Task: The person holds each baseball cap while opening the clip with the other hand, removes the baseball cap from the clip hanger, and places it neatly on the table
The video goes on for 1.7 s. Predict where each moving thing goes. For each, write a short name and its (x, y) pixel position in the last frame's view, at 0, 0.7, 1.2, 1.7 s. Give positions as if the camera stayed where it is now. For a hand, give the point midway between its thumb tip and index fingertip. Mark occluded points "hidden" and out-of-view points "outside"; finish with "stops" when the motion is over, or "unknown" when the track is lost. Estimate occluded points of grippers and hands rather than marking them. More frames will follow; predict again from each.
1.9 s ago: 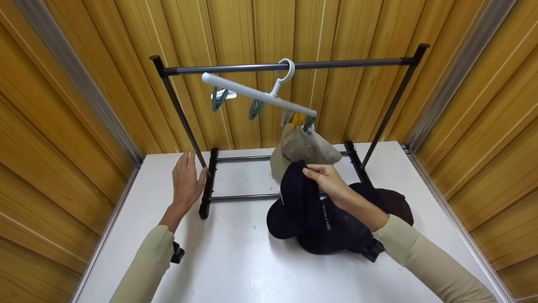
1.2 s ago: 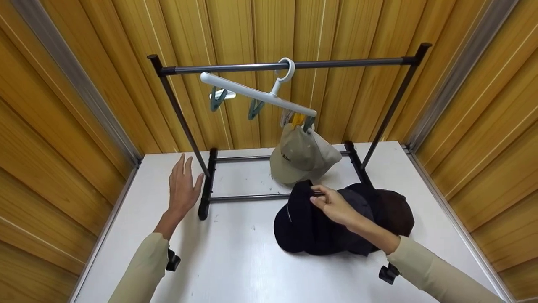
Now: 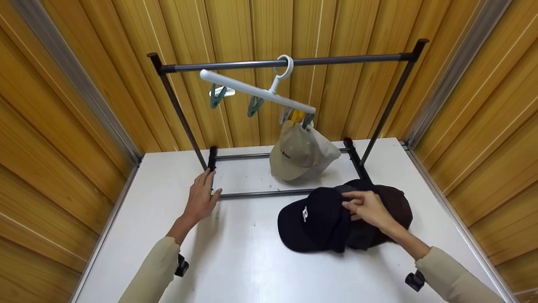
left hand: (222, 182) (265, 146) (295, 117) (298, 117)
right hand: (347, 202) (342, 174) (319, 146) (312, 141)

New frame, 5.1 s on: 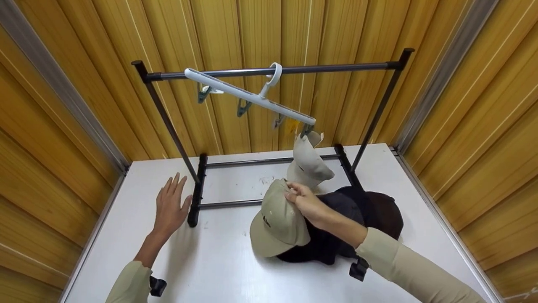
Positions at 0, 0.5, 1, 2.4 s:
khaki baseball cap: (279, 221) (283, 228) (286, 231) (279, 235)
left hand: (193, 189) (196, 194) (187, 202) (263, 183)
right hand: (287, 192) (294, 206) (309, 212) (320, 167)

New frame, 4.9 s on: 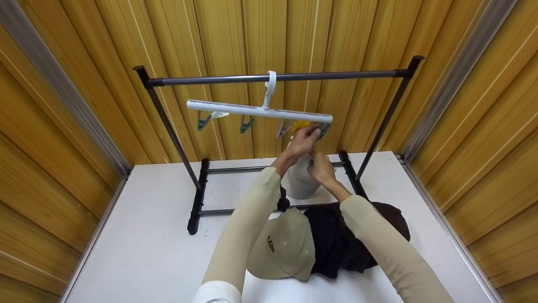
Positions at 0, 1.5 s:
white baseball cap: (302, 178) (257, 197)
white clip hanger: (263, 112) (277, 112)
left hand: (324, 131) (200, 192)
right hand: (314, 162) (267, 173)

